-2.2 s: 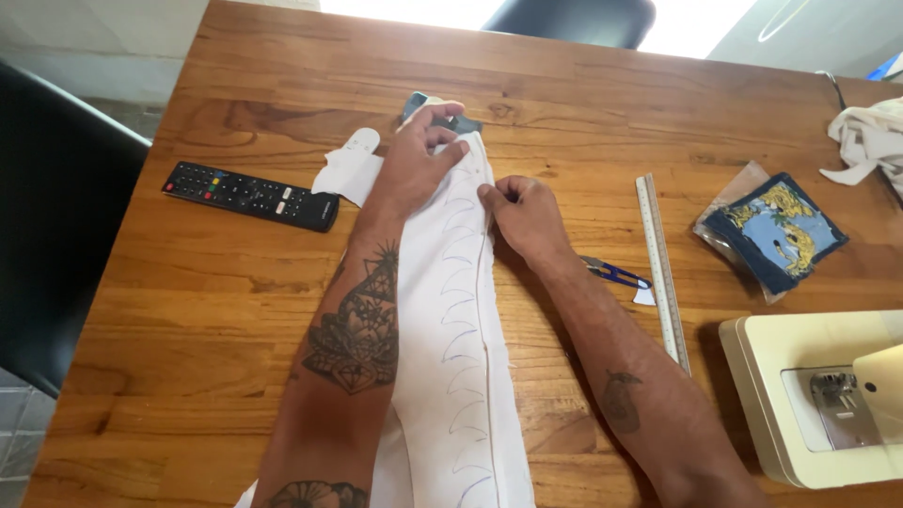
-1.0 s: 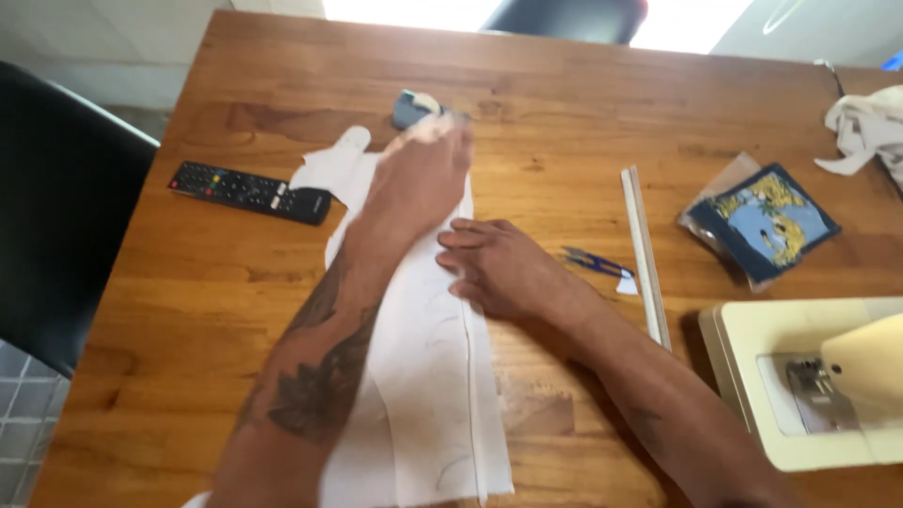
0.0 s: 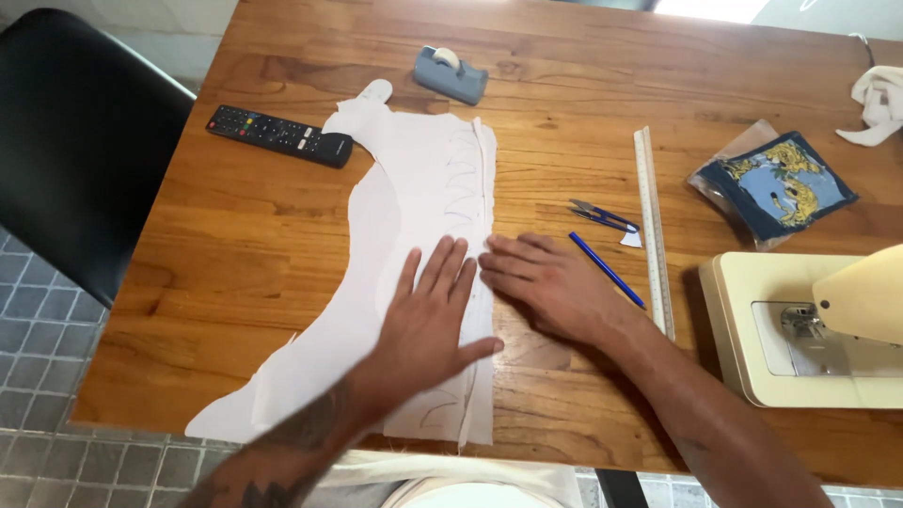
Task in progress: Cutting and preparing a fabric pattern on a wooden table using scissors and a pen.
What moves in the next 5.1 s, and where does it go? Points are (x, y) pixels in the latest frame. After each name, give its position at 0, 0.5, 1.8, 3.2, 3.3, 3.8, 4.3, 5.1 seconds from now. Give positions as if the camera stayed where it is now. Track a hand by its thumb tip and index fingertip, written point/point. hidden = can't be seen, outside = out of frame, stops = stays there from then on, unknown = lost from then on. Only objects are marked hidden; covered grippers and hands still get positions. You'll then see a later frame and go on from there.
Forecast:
white fabric pattern piece with pen markings: (406, 289) (412, 288) (414, 300) (422, 296) (423, 296) (422, 303) stops
left hand: (508, 349)/(472, 266) (517, 446)/(488, 373) (476, 438)/(477, 426) (435, 464)/(449, 440) (431, 465)/(448, 442) (426, 473)/(456, 450) (445, 463)/(470, 452) (448, 466)/(475, 454)
right hand: (504, 291)/(479, 278) (526, 313)/(482, 303) (487, 383)/(474, 381) (482, 466)/(471, 460) (482, 461)/(466, 451) (486, 431)/(480, 395) (491, 395)/(481, 340) (499, 334)/(494, 327)

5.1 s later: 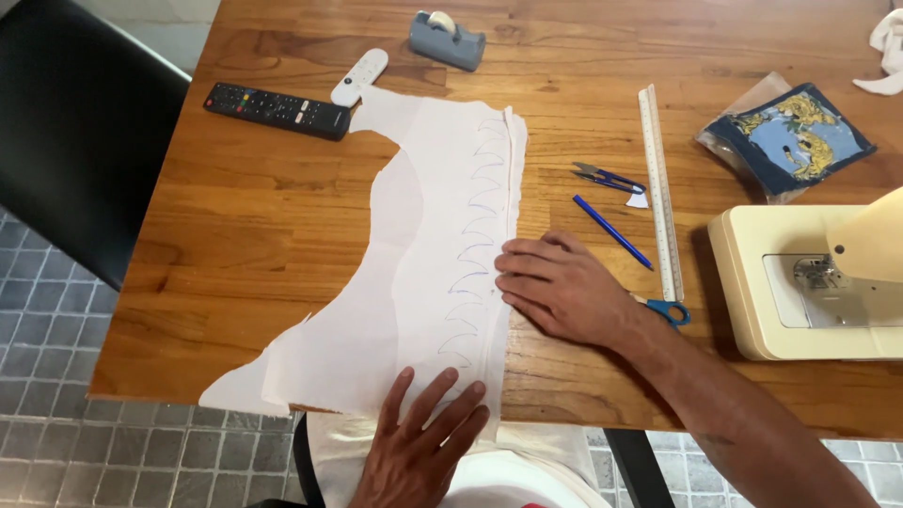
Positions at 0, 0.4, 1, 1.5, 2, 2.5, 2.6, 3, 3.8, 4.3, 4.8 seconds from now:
white fabric pattern piece with pen markings: (432, 268) (431, 268) (435, 272) (440, 272) (446, 269) (443, 280) (443, 282) (451, 277) (457, 274) stops
left hand: (457, 425)/(483, 413) (470, 420)/(486, 415) (521, 438)/(528, 401) (496, 206)/(501, 169) (495, 122)/(487, 92) (490, 118)/(482, 89) (486, 117)/(485, 95) (495, 121)/(495, 112) (503, 131)/(502, 99) (513, 144)/(502, 99) (504, 143)/(501, 98)
right hand: (504, 295)/(499, 289) (503, 330)/(491, 326) (516, 313)/(514, 314) (502, 326)/(504, 323) (501, 324)/(510, 325) (502, 146)/(509, 148) (495, 129)/(512, 123) (518, 117)/(521, 126) (514, 114)/(513, 111) (513, 130)/(519, 134) (509, 138)/(517, 144)

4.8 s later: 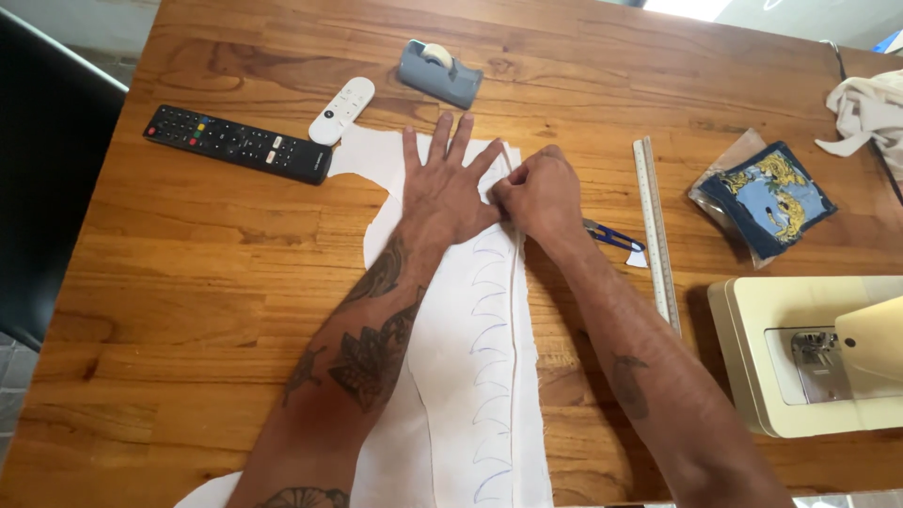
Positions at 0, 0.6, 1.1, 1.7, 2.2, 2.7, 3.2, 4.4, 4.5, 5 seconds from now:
left hand: (505, 196)/(499, 143) (503, 195)/(499, 144) (486, 201)/(499, 144) (506, 198)/(500, 143) (487, 201)/(500, 144) (486, 198)/(496, 139) (503, 203)/(491, 134) (515, 207)/(497, 141) (514, 209)/(497, 140) (498, 174)/(497, 135)
right hand: (503, 183)/(510, 189) (510, 183)/(517, 193) (508, 172)/(515, 180) (515, 183)/(520, 191) (511, 176)/(516, 179) (506, 175)/(511, 180) (516, 160)/(523, 162) (504, 181)/(513, 188) (509, 186)/(518, 195) (534, 192)/(539, 193)

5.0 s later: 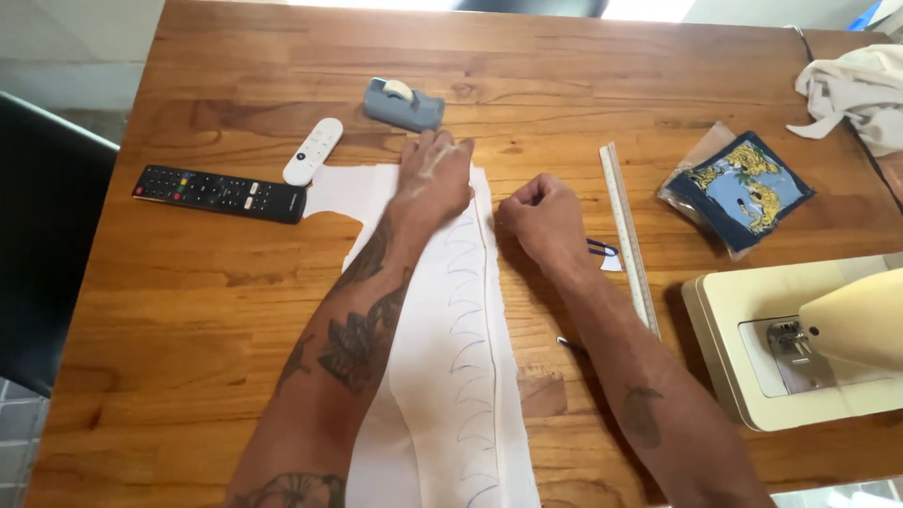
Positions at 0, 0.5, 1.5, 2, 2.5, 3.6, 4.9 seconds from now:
white fabric pattern piece with pen markings: (426, 346) (436, 339) (439, 328) (441, 322) (444, 321) (449, 327) (440, 326)
left hand: (473, 193)/(469, 156) (485, 182)/(480, 165) (497, 176)/(496, 143) (503, 160)/(499, 132) (505, 155)/(502, 132) (519, 159)/(525, 137) (484, 137)/(489, 104)
right hand: (506, 208)/(512, 209) (506, 194)/(503, 187) (510, 182)/(507, 177) (495, 203)/(496, 196) (520, 189)/(514, 197) (507, 194)/(510, 188) (481, 243)/(492, 230)

